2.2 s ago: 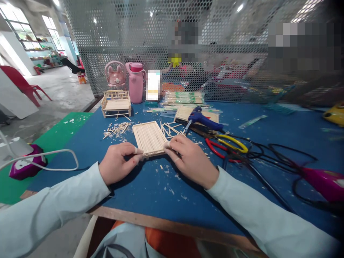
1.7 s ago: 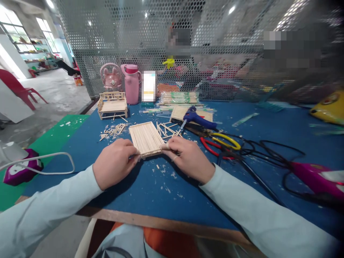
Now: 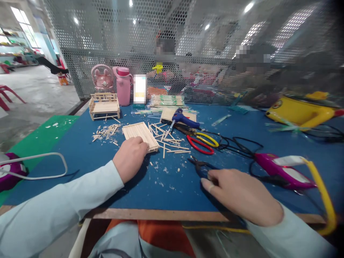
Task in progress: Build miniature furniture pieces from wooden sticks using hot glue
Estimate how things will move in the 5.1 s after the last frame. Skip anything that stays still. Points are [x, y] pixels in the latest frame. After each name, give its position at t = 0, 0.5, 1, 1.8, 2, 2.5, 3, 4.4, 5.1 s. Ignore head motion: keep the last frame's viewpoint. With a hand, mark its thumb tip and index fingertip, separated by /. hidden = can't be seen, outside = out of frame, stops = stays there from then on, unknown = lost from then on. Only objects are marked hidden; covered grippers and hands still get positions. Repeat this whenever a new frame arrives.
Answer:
thin wooden edge stick: [153, 148] [153, 143] [155, 144] [156, 146] [158, 148] [158, 148] [157, 153] [158, 157] [163, 157]
red and yellow handled scissors: [198, 139] [197, 140] [208, 148] [184, 170] [183, 170] [180, 170] [184, 172] [188, 174] [187, 176]
dark blue long-handled pincers: [207, 172] [204, 179] stops
left hand: [145, 149]/[143, 154] [147, 144]/[149, 149] [157, 146]/[158, 152] [158, 147]/[162, 149] [159, 150]/[166, 151] [158, 151]/[167, 149] [157, 153]/[157, 170] [160, 157]/[162, 171] [162, 161]/[171, 160]
right hand: [202, 176]/[213, 189] [208, 145]/[194, 137] [199, 151]/[192, 136] [176, 175]/[166, 162] [176, 175]/[164, 158] [182, 178]/[164, 163] [171, 174]/[168, 156] [178, 179]/[165, 156] [175, 168]/[171, 172]

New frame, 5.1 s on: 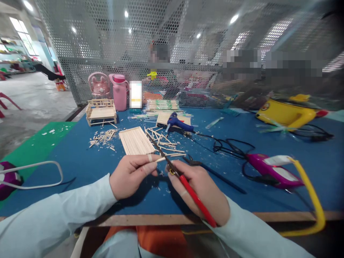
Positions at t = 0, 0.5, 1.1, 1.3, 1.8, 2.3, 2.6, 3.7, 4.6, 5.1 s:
wooden stick platform with short legs: [136, 142] [136, 142] [136, 142] [136, 142] [138, 141] [145, 140] stops
thin wooden edge stick: [158, 161] [140, 140] [149, 152] [150, 150] [141, 155] [145, 154] stops
red and yellow handled scissors: [182, 178] [197, 164] [199, 151] [195, 148] stops
dark blue long-handled pincers: [216, 175] [188, 155] [184, 138] stops
left hand: [158, 164]/[166, 164] [134, 144]/[144, 142] [142, 154]/[144, 160] [143, 152]/[149, 151] [134, 163]/[126, 158] [139, 159]/[134, 154] [134, 156]/[136, 157] [135, 156]/[136, 157] [134, 158]/[138, 154] [137, 153]/[131, 140]
right hand: [170, 171]/[167, 176] [191, 164]/[194, 159] [201, 152]/[194, 144] [162, 155]/[160, 151] [154, 152]/[152, 154] [158, 152]/[156, 155] [159, 153]/[156, 156] [164, 154]/[157, 155] [158, 153]/[159, 156] [159, 153]/[159, 156]

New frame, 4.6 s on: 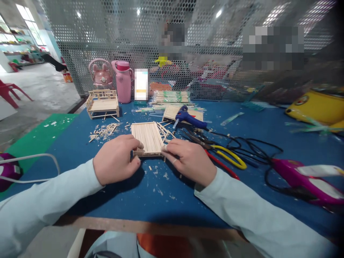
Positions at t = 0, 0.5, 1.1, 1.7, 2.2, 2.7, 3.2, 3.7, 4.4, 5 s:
thin wooden edge stick: [152, 153] [150, 152] [151, 152] [150, 152] [154, 153] [154, 149] [126, 128] [131, 130] stops
blue hot glue gun: [189, 118] [189, 118] [189, 118] [189, 118] [189, 118] [185, 117] [183, 132] [166, 145] [169, 143] [178, 141]
left hand: [135, 157]/[140, 152] [139, 151]/[133, 136] [138, 150]/[133, 135] [138, 150]/[133, 137] [147, 154]/[144, 155] [145, 151]/[145, 155] [123, 136]/[126, 134] [127, 139]/[130, 138] stops
right hand: [163, 152]/[163, 155] [164, 152]/[164, 155] [170, 151]/[165, 149] [166, 154]/[168, 160] [187, 128]/[180, 122] [183, 122]/[185, 114] [188, 140]/[195, 154] [172, 151]/[186, 168] [175, 151]/[187, 167] [182, 149]/[192, 164]

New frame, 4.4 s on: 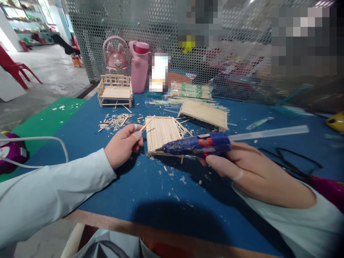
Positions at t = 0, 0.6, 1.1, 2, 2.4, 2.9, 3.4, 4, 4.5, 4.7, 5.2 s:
thin wooden edge stick: [146, 125] [146, 125] [145, 125] [153, 132] [172, 148] [170, 149] [170, 151] [161, 151] [164, 150] stops
blue hot glue gun: [200, 145] [213, 144] [226, 145] [236, 145] [256, 108] [211, 116] [220, 120] stops
left hand: [141, 133]/[145, 133] [142, 133]/[145, 133] [142, 134]/[144, 133] [146, 136]/[149, 135] [160, 151]/[162, 150] [159, 150]/[159, 150] [159, 152]/[157, 154] [139, 136]/[140, 126] [149, 148]/[144, 131] [149, 147]/[145, 131] [151, 149]/[147, 132]
right hand: [206, 155]/[213, 174] [214, 154]/[220, 172] [227, 153]/[259, 180] [242, 155]/[264, 180] [253, 118]/[251, 133] [218, 123]/[214, 115] [210, 136]/[198, 132] [177, 154]/[176, 156] [187, 152]/[182, 155] [186, 153]/[184, 159] [182, 150]/[181, 154]

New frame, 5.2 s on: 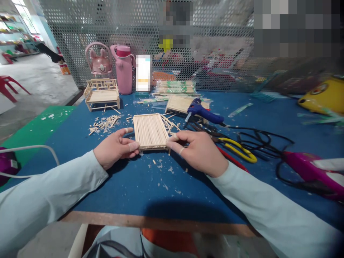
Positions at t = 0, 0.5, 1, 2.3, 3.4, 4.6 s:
wooden stick platform with short legs: [151, 131] [149, 130] [151, 129] [151, 129] [140, 137] [147, 132]
left hand: [140, 145]/[137, 131] [127, 131]/[135, 129] [118, 122]/[122, 117] [110, 109]/[115, 119] [130, 126]/[124, 133] [133, 132]/[127, 118]
right hand: [168, 143]/[168, 147] [168, 147]/[170, 133] [172, 150]/[176, 154] [172, 139]/[167, 131] [180, 129]/[173, 121] [176, 142]/[174, 132]

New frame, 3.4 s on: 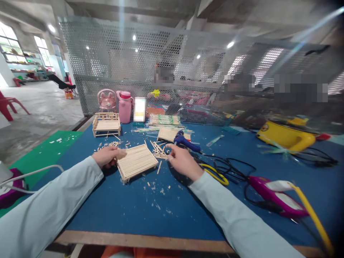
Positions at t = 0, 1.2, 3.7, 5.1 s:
wooden stick platform with short legs: [137, 161] [142, 157] [126, 140] [128, 138]
bunch of loose long wooden sticks: [160, 150] [160, 151] hidden [131, 155]
short wooden stick offcut: [160, 167] [160, 167] hidden [142, 162]
left hand: [128, 151]/[122, 157] [130, 157]/[125, 144] [98, 131]/[108, 135] [98, 131]/[108, 133]
right hand: [168, 155]/[163, 148] [166, 166]/[164, 157] unknown

